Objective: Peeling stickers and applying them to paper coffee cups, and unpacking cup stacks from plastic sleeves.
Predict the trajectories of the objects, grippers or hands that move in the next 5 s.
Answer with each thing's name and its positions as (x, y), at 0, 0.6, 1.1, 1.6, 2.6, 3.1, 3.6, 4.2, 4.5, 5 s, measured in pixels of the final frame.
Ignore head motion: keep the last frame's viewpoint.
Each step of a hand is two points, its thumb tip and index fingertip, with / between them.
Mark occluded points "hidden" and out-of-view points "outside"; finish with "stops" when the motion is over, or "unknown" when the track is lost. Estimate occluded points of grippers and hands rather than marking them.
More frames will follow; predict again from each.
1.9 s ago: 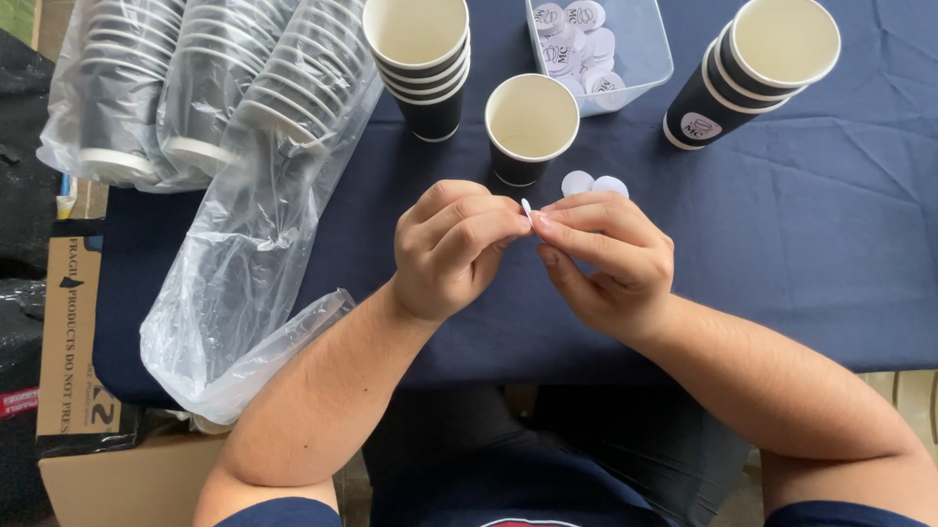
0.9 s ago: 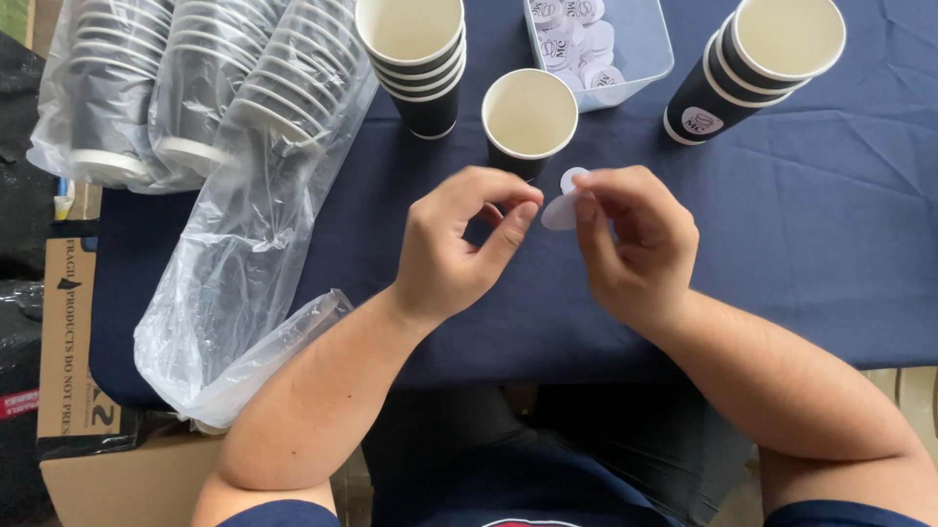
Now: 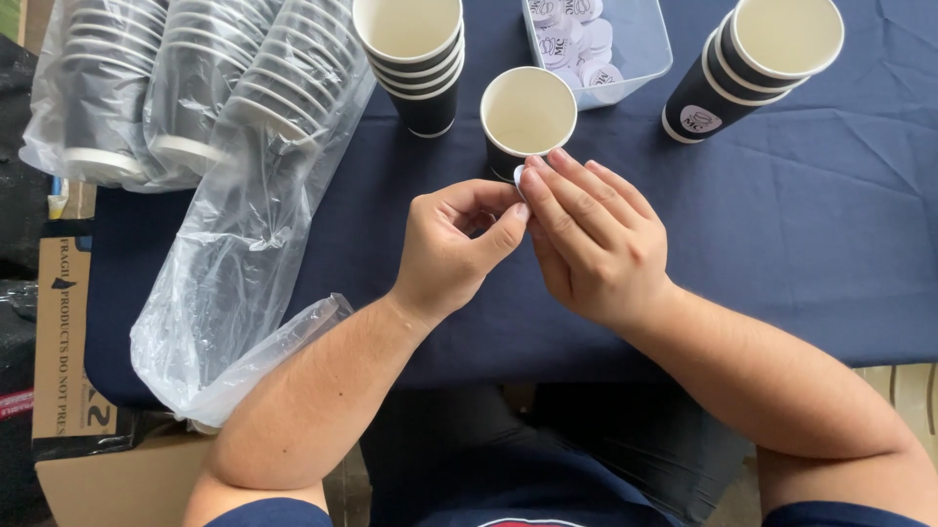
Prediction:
round white logo sticker: (520, 180) (524, 188) (522, 194) (527, 193) (529, 194) (527, 194) (518, 193) (532, 201) (534, 200) (545, 207)
left hand: (531, 207)/(534, 202) (533, 208)/(537, 207) (533, 213)/(532, 211) (541, 211)/(543, 209) (546, 212)/(546, 207) (542, 217)/(539, 210) (532, 219)/(531, 216) (536, 226)/(533, 222) (541, 228)/(534, 222) (531, 222)/(522, 223)
right hand: (532, 213)/(520, 177) (540, 211)/(526, 179) (540, 214)/(523, 185) (549, 212)/(530, 184) (550, 215)/(531, 184) (544, 212)/(527, 183) (531, 220)/(520, 188) (548, 215)/(537, 196) (540, 210)/(540, 205) (593, 165)/(596, 172)

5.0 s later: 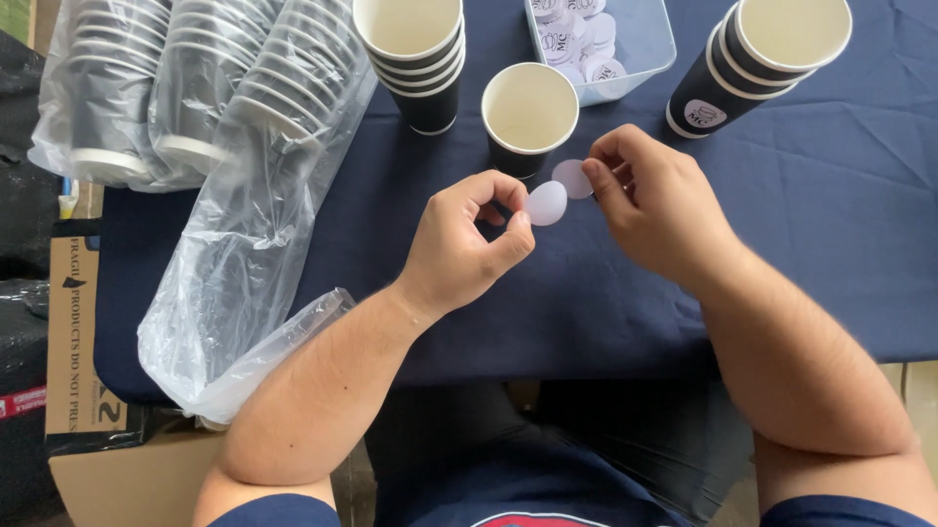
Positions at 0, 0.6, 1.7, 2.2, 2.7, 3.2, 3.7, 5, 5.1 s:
black paper cup: (528, 120) (528, 120) (525, 147) (527, 172) (546, 186) stops
round white logo sticker: (545, 203) (547, 213) (614, 130) (625, 147) (566, 200) (574, 207) stops
left hand: (531, 219)/(523, 220) (526, 218)/(523, 228) (541, 195)/(500, 110) (474, 138)/(533, 121) (509, 155)/(566, 145) (517, 167)/(524, 120) (521, 167)/(546, 131) (510, 156)/(564, 154) (509, 158)/(561, 154)
right hand: (594, 161)/(597, 168) (554, 210)/(559, 200) (636, 139)/(639, 125) (657, 135)/(652, 126) (589, 187)/(608, 170) (599, 188)/(644, 197) (598, 180)/(617, 192) (595, 180)/(644, 202) (592, 180)/(633, 200)

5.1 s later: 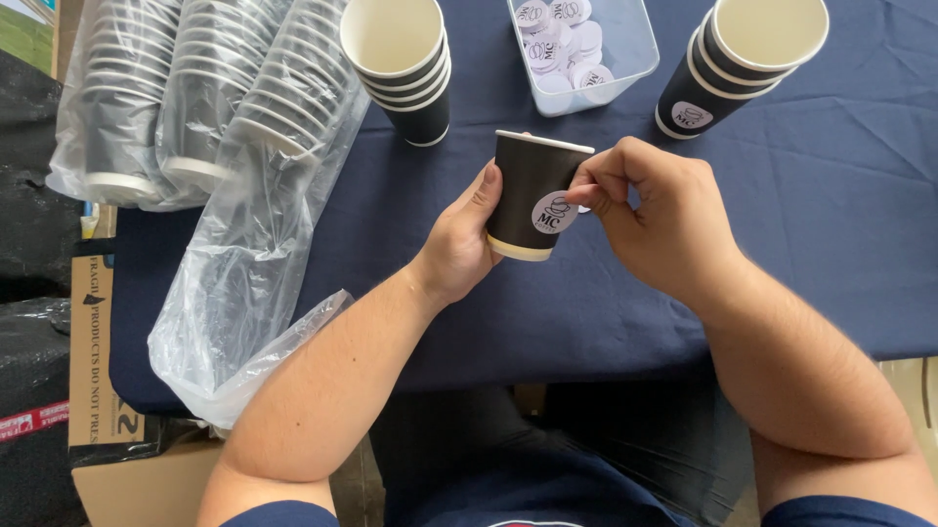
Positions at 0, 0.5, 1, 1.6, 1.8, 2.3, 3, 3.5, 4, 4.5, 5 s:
black paper cup: (533, 193) (528, 191) (524, 196) (518, 197) (521, 195) (857, 4) (780, 16) stops
black paper cup: (393, 42) (393, 42) (393, 42) (393, 42) (393, 42) (393, 42) (393, 42) (393, 42) outside (519, 157) (508, 163)
round white logo sticker: (554, 212) (541, 208) (523, 214) (520, 221) (521, 221) (748, 34) hidden hidden hidden hidden hidden
left hand: (493, 165)/(547, 159) (493, 166)/(546, 161) (505, 191)/(545, 158) (470, 192)/(523, 133) (486, 199)/(527, 129) (476, 175)/(475, 122) (425, 138)/(333, 99) (447, 127)/(369, 67) (460, 136)/(390, 74) (425, 158)/(330, 72) (538, 205)/(475, 113)
right hand: (575, 184)/(614, 202) (546, 187)/(602, 208) (551, 183)/(605, 179) (533, 216)/(587, 157) (553, 205)/(591, 142) (775, 53)/outside (737, 35)/outside (429, 134)/(474, 15) (419, 19)/outside (503, 206)/(539, 104) (554, 30)/(544, 24)

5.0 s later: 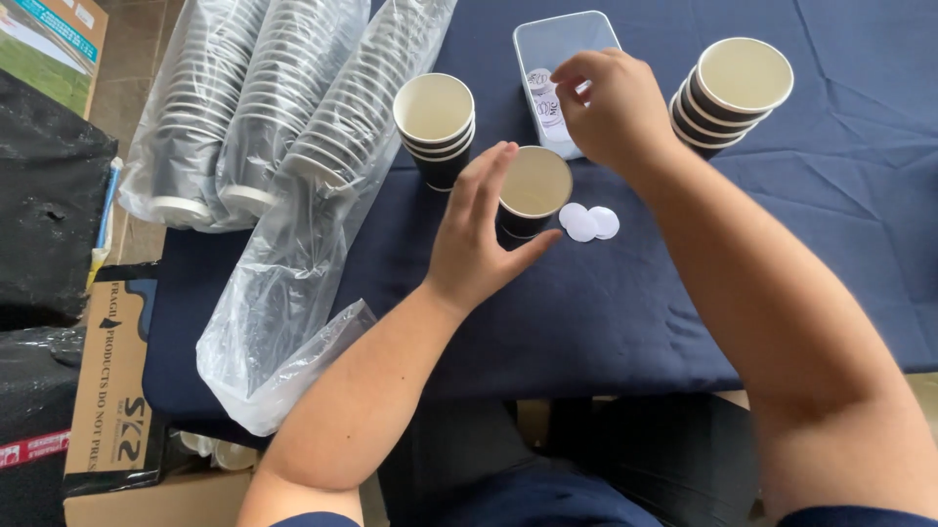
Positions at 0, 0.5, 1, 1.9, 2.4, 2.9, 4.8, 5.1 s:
round white logo sticker: hidden hidden hidden (588, 186) (574, 254) (578, 253) (543, 255) (546, 256)
left hand: (555, 228)/(507, 152) (549, 220)/(504, 146) (549, 220)/(507, 148) (546, 236)/(518, 188) unknown
right hand: (564, 92)/(555, 88) (557, 120)/(565, 120) (548, 119)/(566, 121) (594, 169)/(584, 178) (562, 255)/(564, 266) (570, 251)/(566, 262) (546, 254)/(538, 254) (550, 254)/(541, 256)

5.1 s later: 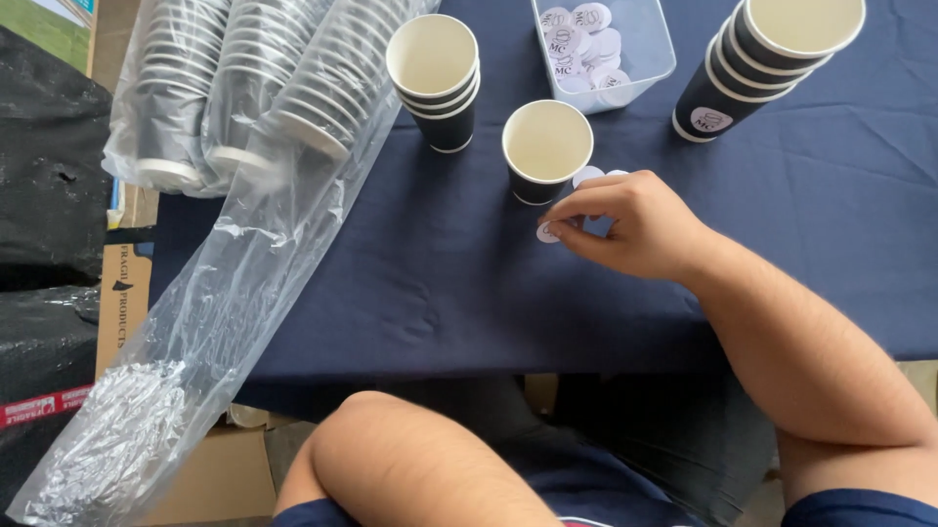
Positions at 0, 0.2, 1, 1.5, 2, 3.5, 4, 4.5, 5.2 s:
round white logo sticker: (551, 230) (554, 226) (563, 194) (550, 188) (539, 180) (543, 180) (540, 188) stops
right hand: (555, 227)/(546, 230) (558, 226)/(549, 227) (576, 191)/(575, 174) (557, 194)/(551, 181) (552, 202)/(539, 184) stops

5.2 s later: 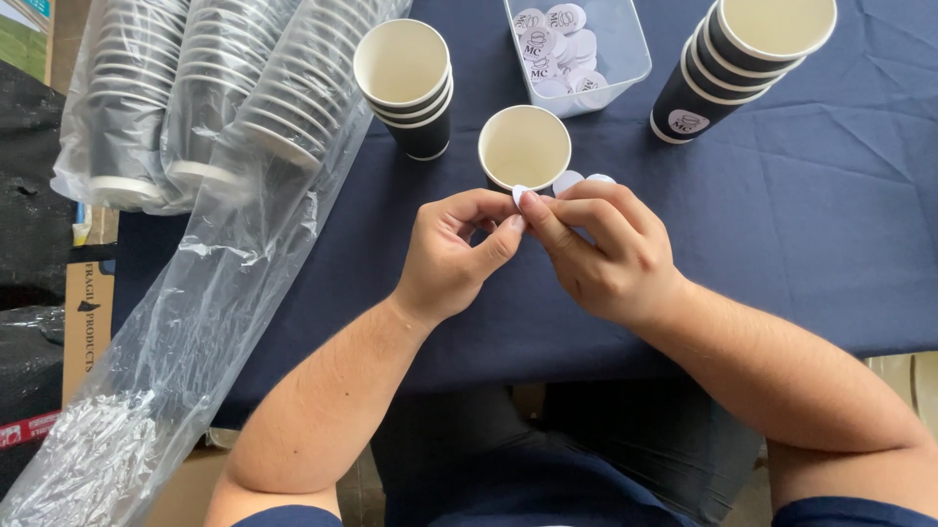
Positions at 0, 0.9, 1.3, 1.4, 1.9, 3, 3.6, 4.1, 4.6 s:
round white logo sticker: (520, 196) (531, 200) (539, 208) (530, 203) (529, 203) (556, 207) (528, 187) (533, 192) (540, 200)
left hand: (531, 220)/(535, 216) (527, 208)/(523, 202) (526, 200)/(519, 202) (524, 199)/(517, 201) (529, 200)/(524, 204) (530, 202)/(539, 196) (535, 211)/(540, 203) (535, 214)/(538, 211) (549, 219)/(537, 197)
right hand: (533, 208)/(520, 199) (545, 206)/(534, 192) (544, 215)/(536, 198) (539, 212)/(529, 199) (543, 217)/(529, 207) (561, 200)/(552, 176) (543, 212)/(535, 201) (537, 220)/(537, 207) (549, 214)/(546, 205)

